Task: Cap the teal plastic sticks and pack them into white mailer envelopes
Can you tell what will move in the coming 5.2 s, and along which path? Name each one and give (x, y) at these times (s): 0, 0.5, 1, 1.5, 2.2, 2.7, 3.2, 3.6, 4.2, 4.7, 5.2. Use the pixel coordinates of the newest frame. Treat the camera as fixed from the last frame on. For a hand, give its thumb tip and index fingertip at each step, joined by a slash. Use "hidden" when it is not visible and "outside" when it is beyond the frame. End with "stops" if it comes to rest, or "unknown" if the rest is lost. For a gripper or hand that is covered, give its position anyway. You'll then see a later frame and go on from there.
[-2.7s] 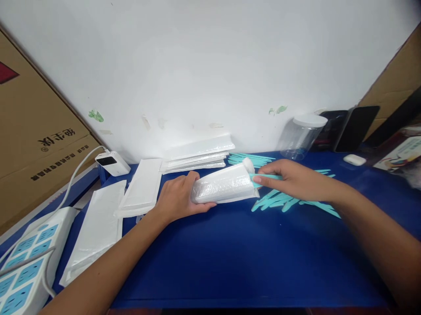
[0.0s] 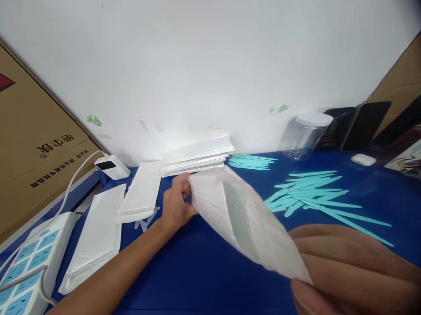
white bubble mailer envelope: hidden (241, 215) (243, 194) (216, 192) stops
teal plastic stick: hidden hidden hidden hidden (239, 158) (227, 184) (232, 188) (232, 179) (228, 185) (226, 191) (222, 192)

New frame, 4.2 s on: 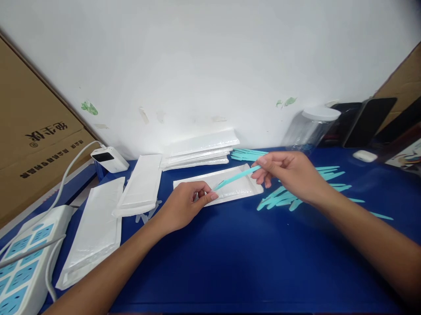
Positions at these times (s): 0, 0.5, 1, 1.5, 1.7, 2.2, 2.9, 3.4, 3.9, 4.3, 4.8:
teal plastic stick: (237, 177) (234, 183) (228, 185) stops
teal plastic stick: hidden hidden hidden hidden hidden (253, 154) (232, 171) (230, 175) (230, 169) (228, 170) (224, 174)
left hand: (219, 193)/(209, 204) (218, 198)/(208, 206) (207, 185)/(206, 185) (209, 184)/(214, 182) (212, 183)/(214, 197) (210, 182)/(213, 190) (205, 171)/(203, 179) (205, 172)/(200, 183) (205, 171)/(203, 178) (206, 173)/(204, 180) (207, 174)/(206, 184)
right hand: (255, 159)/(255, 173) (251, 170)/(250, 181) (243, 176)/(245, 187) (264, 162)/(261, 159) (262, 164)/(263, 165) (269, 157)/(270, 163) (253, 172)/(259, 186) (249, 169)/(246, 172) (251, 165)/(247, 162) (249, 168)/(246, 164) (243, 177)/(239, 172)

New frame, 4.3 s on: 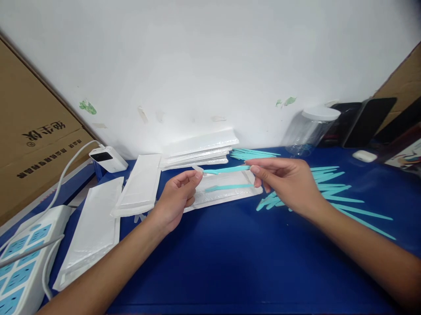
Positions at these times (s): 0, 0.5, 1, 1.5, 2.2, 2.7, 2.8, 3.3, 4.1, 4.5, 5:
teal plastic stick: (227, 170) (223, 174) (224, 180) (229, 182) stops
small clear plastic cap: (198, 169) (197, 173) (202, 182) hidden hidden hidden hidden hidden hidden hidden hidden
left hand: (205, 172)/(202, 180) (206, 174)/(205, 184) (199, 175)/(192, 197) (194, 175)/(200, 167) (199, 173)/(196, 169) (192, 169)/(183, 166) (193, 169)/(183, 167) (196, 171)/(188, 170) (135, 206)/(130, 203) (147, 222)/(128, 225) (152, 211)/(129, 201)
right hand: (248, 168)/(245, 164) (242, 177)/(238, 172) (243, 179)/(238, 176) (245, 173)/(243, 175) (265, 159)/(267, 163) (242, 176)/(245, 189) (241, 177)/(245, 191) (239, 178)/(241, 191) (242, 176)/(241, 179) (246, 169)/(245, 172) (248, 169)/(250, 177)

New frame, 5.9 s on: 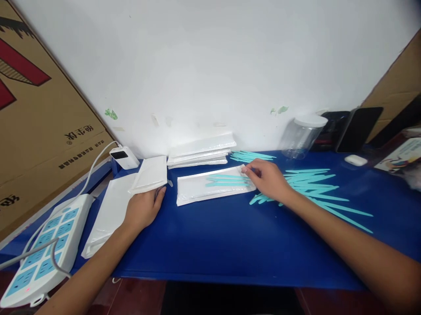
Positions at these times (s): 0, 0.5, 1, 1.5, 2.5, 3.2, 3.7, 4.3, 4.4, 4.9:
teal plastic stick: hidden hidden hidden (248, 154) (227, 170) (228, 170) (227, 167) (221, 174) stops
left hand: (164, 188)/(161, 187) (165, 191)/(159, 195) (198, 151)/(201, 162) (205, 168)/(199, 176) (204, 168)/(198, 180) (204, 167)/(199, 179) (203, 166)/(197, 178) (207, 172)/(203, 181) (207, 173)/(203, 182) (196, 162)/(199, 173)
right hand: (243, 168)/(247, 177) (257, 156)/(260, 164) (258, 166)/(260, 167) (262, 157)/(262, 161) (245, 164)/(246, 171) (245, 159)/(246, 170) (245, 159)/(245, 169) (236, 167)/(238, 177) (235, 169)/(237, 179) (236, 168)/(241, 178)

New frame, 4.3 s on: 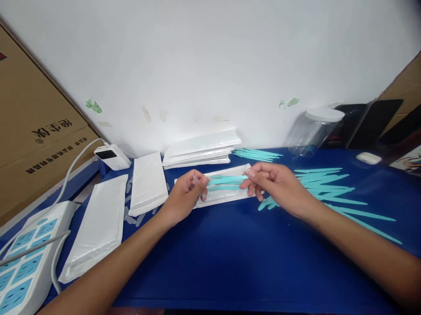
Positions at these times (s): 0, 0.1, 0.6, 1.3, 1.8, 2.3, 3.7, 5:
teal plastic stick: hidden hidden hidden hidden (252, 159) (242, 176) (231, 179) (231, 181)
left hand: (210, 176)/(205, 186) (211, 177)/(205, 187) (196, 165)/(200, 177) (207, 176)/(213, 180) (212, 180)/(217, 178) (216, 184)/(214, 194) (203, 172)/(204, 181) (202, 176)/(203, 173)
right hand: (246, 171)/(246, 182) (244, 173)/(246, 185) (244, 171)/(248, 181) (263, 162)/(263, 162) (263, 156)/(265, 162) (257, 162)/(259, 170) (245, 171)/(247, 178) (232, 189)/(240, 188)

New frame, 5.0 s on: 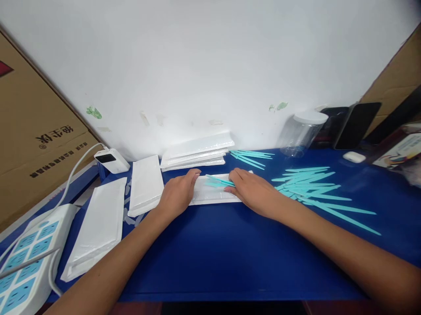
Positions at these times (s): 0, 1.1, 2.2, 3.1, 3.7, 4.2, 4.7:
white bubble mailer envelope: (217, 190) (220, 188) (221, 182) (217, 187) (223, 191) (230, 175) (260, 207)
teal plastic stick: (225, 185) hidden (251, 180) (244, 189) hidden hidden hidden
teal plastic stick: (225, 184) hidden (251, 179) (244, 187) hidden hidden hidden
teal plastic stick: (225, 182) hidden (251, 177) (243, 187) hidden hidden hidden
teal plastic stick: (225, 181) hidden (251, 176) (243, 186) hidden hidden hidden
teal plastic stick: (225, 180) hidden (251, 174) (242, 185) hidden hidden hidden
left hand: (198, 176)/(199, 173) (221, 208)/(205, 173) (210, 197)/(201, 177) (219, 199)/(206, 181) (225, 200)/(212, 187) (226, 203)/(211, 171) (211, 199)/(217, 174)

